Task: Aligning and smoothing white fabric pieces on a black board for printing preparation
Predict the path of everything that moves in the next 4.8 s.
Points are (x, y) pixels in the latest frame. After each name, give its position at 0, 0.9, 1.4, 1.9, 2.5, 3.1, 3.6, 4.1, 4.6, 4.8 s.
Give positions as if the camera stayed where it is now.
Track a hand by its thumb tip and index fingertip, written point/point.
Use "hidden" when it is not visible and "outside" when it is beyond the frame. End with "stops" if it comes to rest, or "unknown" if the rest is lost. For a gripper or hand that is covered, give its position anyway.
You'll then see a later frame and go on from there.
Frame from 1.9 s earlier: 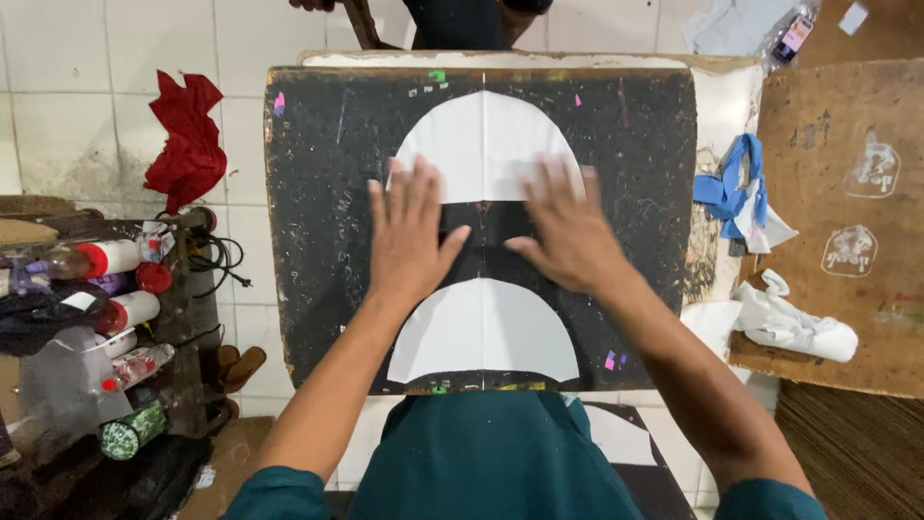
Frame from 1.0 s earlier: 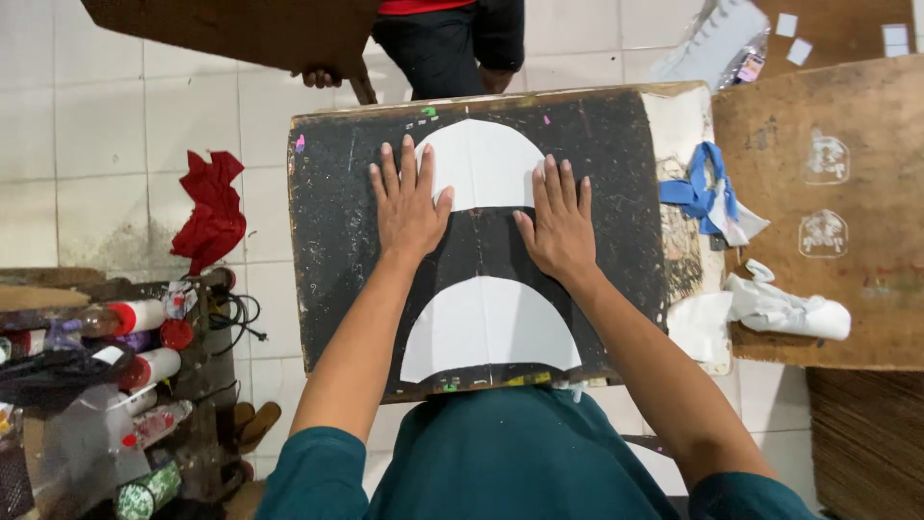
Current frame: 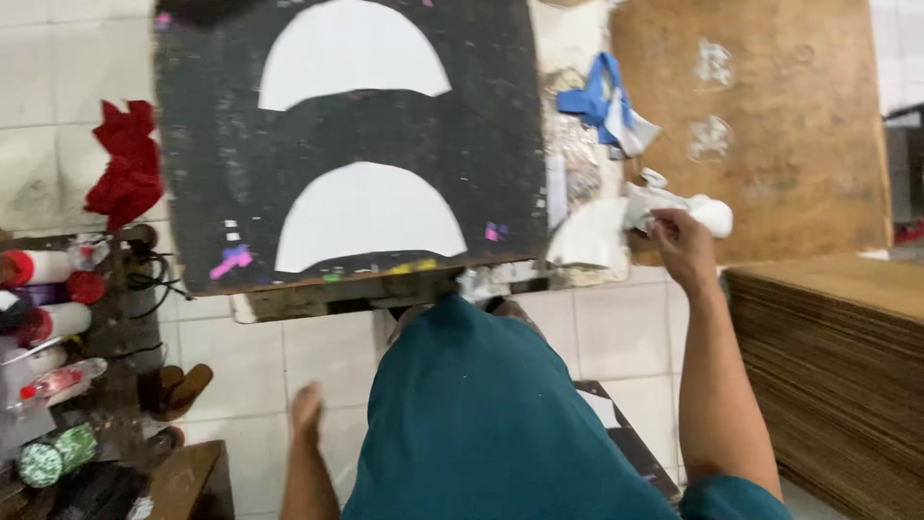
white semicircular fabric piece: (592, 234) (604, 230) (639, 226) (531, 299) (363, 269) (359, 191) (359, 208) (363, 210) (380, 209) (358, 212)
left hand: (314, 386)/(317, 375) (424, 391)/(414, 393) (497, 337)/(503, 328) (522, 286)/(533, 281) (304, 256)/(318, 239) (269, 219)/(269, 198) (268, 246)/(274, 240) (279, 252)/(274, 253) (377, 236)/(355, 165) (421, 282)/(418, 202)
right hand: (649, 225)/(648, 217) (563, 262)/(564, 254) (690, 206)/(688, 208) (591, 310)/(572, 299) (421, 266)/(420, 256) (439, 219)/(439, 195) (435, 238)/(434, 231) (438, 241)/(439, 233) (443, 244)/(442, 235) (463, 242)/(463, 230)

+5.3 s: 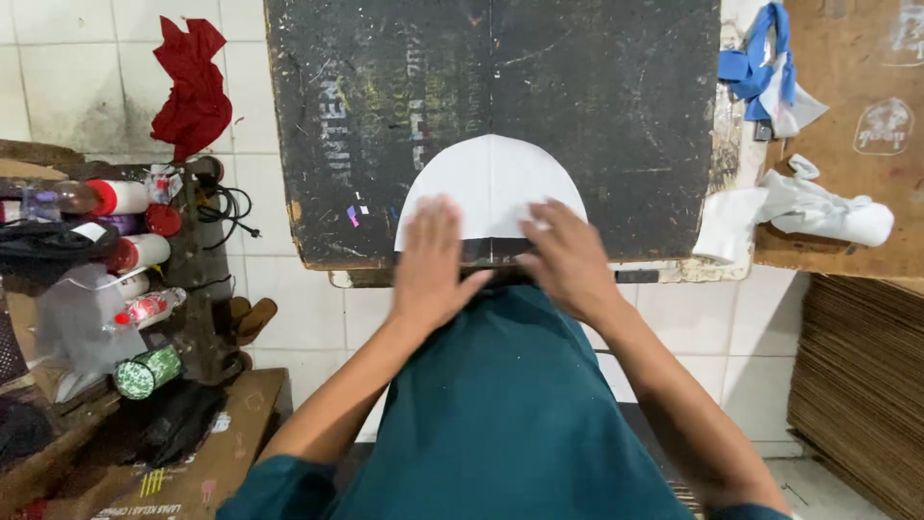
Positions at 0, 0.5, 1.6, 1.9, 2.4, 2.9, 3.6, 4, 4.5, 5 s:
white semicircular fabric piece: hidden hidden (720, 224) (721, 221) (858, 197) (605, 270) (615, 231) (651, 264) (691, 281) (610, 296)
left hand: (496, 278)/(463, 216) (454, 273)/(389, 231) (556, 198)/(516, 143) (563, 206)/(516, 159) (601, 246)/(563, 195) (602, 274)/(606, 272) (516, 266)/(524, 273) (596, 284)/(596, 283) (629, 258)/(634, 251) (537, 259)/(517, 284)
right hand: (523, 254)/(522, 225) (464, 179)/(473, 119) (674, 263)/(681, 246) (678, 251)/(685, 248) outside (743, 288)/(716, 275) (717, 277)/(710, 277) (715, 292)/(723, 292) (782, 282)/(786, 266) (702, 272)/(681, 295)

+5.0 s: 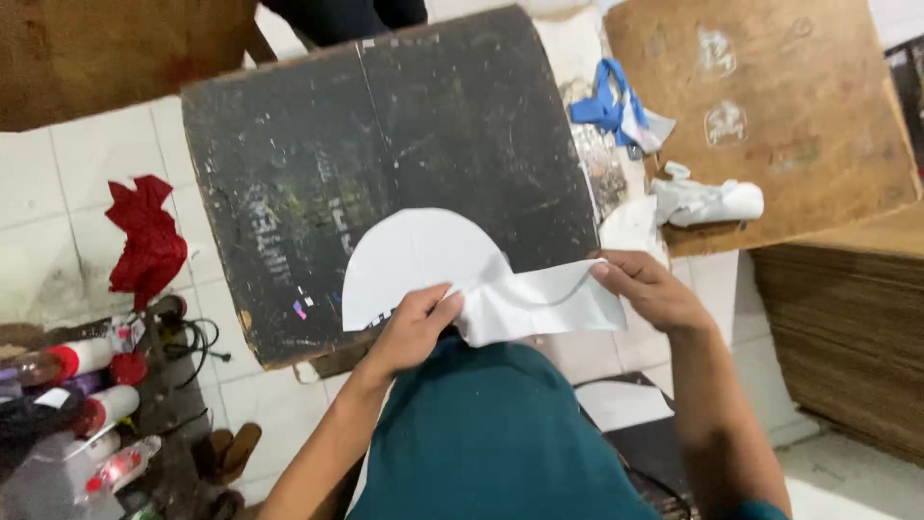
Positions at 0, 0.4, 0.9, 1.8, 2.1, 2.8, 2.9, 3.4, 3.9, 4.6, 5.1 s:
white semicircular fabric piece: (531, 302) (491, 318) (448, 244) (368, 84) (370, 87) (371, 90) stops
left hand: (461, 287)/(452, 314) (409, 307)/(424, 327) (368, 250)/(374, 262) (295, 115)/(300, 111) (293, 123)/(297, 120) (296, 148)/(289, 147) (308, 141)/(296, 131) (449, 159)/(429, 108) (460, 153)/(450, 133) (487, 156)/(453, 77) (455, 131)/(437, 92)
right hand: (592, 260)/(585, 283) (564, 277)/(555, 295) (521, 212)/(520, 220) (450, 90)/(445, 84) (450, 96)/(447, 92) (448, 100)/(448, 96) (448, 99)/(448, 95) (457, 98)/(453, 90) (461, 92)/(459, 85) (467, 104)/(466, 84) (481, 89)/(474, 79)

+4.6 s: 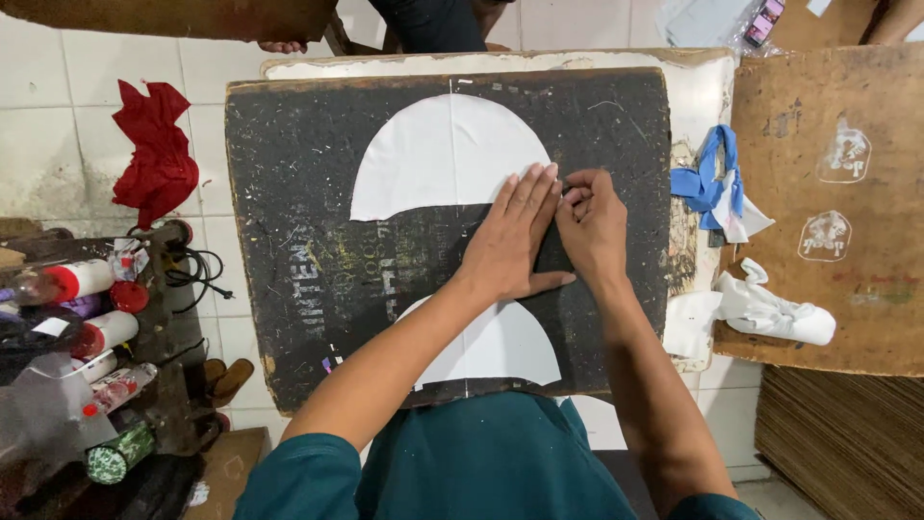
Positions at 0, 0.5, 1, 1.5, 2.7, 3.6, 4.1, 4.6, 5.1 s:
left hand: (575, 283)/(562, 184) (550, 256)/(539, 198) (529, 227)/(515, 212) (430, 246)/(376, 196) (330, 358)/(270, 350) (481, 450)/(465, 440) (509, 458)/(491, 451) (506, 442)/(486, 432) (522, 454)/(502, 443)
right hand: (566, 207)/(571, 183) (590, 202)/(585, 187) (570, 190)/(556, 177) (422, 144)/(436, 81) (596, 301)/(620, 258) (689, 328)/(697, 317) (702, 342)/(699, 343) (696, 398)/(692, 385) (643, 351)/(650, 346)

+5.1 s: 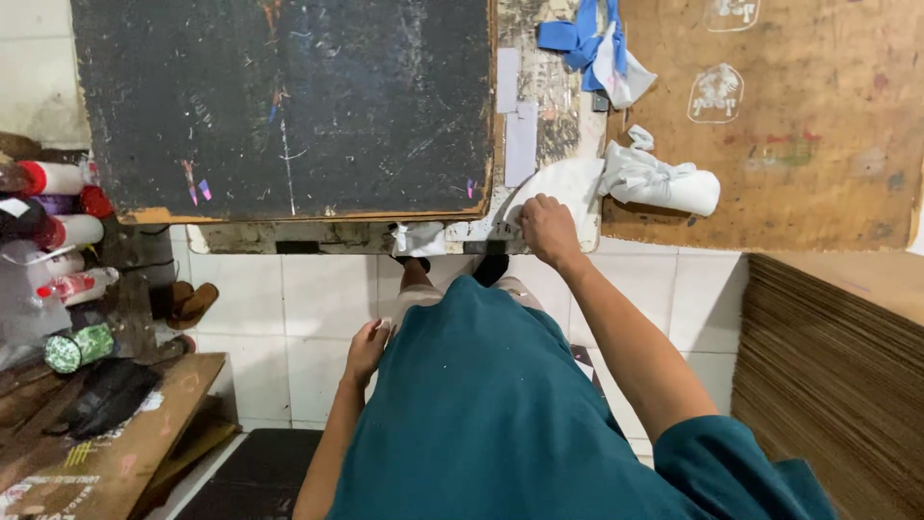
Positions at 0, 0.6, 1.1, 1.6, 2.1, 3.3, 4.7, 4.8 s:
white semicircular fabric piece: (563, 191) (590, 210) (475, 246) (379, 171) (285, 236) (298, 150) (291, 148) (284, 150)
left hand: (391, 321)/(384, 320) (463, 279)/(464, 260) (453, 264)/(439, 270) (270, 260)/(295, 241) (219, 236)/(237, 223) (170, 177)/(177, 171) (301, 226)/(315, 190) (281, 226)/(271, 171)
right hand: (522, 223)/(529, 218) (590, 207)/(591, 210) (492, 245)/(495, 251) (358, 193)/(355, 189) (223, 157)/(223, 142) (349, 185)/(354, 176) (346, 166)/(345, 156) (300, 168)/(296, 151)

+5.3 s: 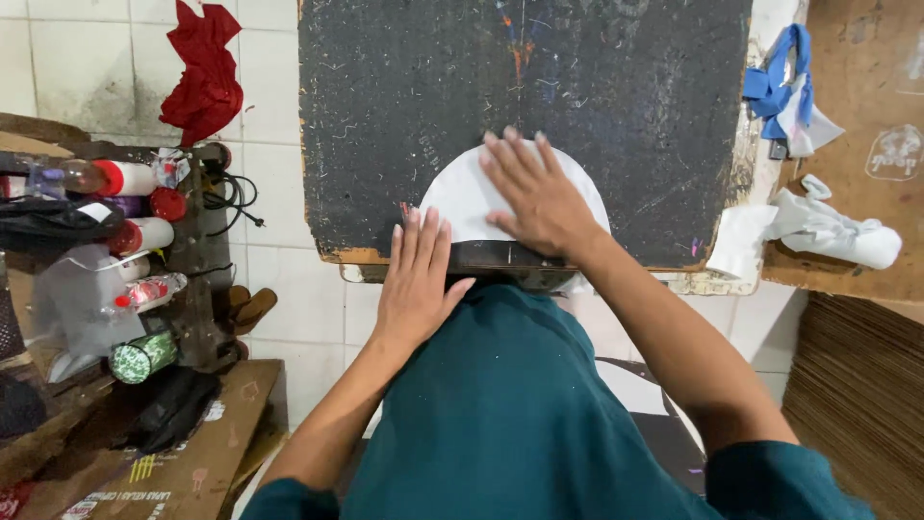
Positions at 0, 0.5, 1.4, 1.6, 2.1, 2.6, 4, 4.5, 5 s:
white semicircular fabric piece: hidden hidden (730, 245) (730, 245) (730, 245) (730, 245) (758, 248) (802, 289) (692, 227)
left hand: (473, 286)/(449, 228) (488, 283)/(477, 236) (495, 294)/(442, 253) (496, 305)/(446, 312) (521, 271)/(448, 264) (511, 285)/(453, 266) (663, 356)/(644, 336) (810, 309)/(780, 305) (583, 268)/(598, 239)
right hand: (483, 220)/(481, 164) (551, 189)/(556, 141) (746, 265)/(766, 236) (769, 265)/(782, 241) (787, 262)/(791, 241) (802, 287)/(804, 267) (777, 256)/(773, 255) (831, 297)/(821, 299) (684, 275)/(680, 270)

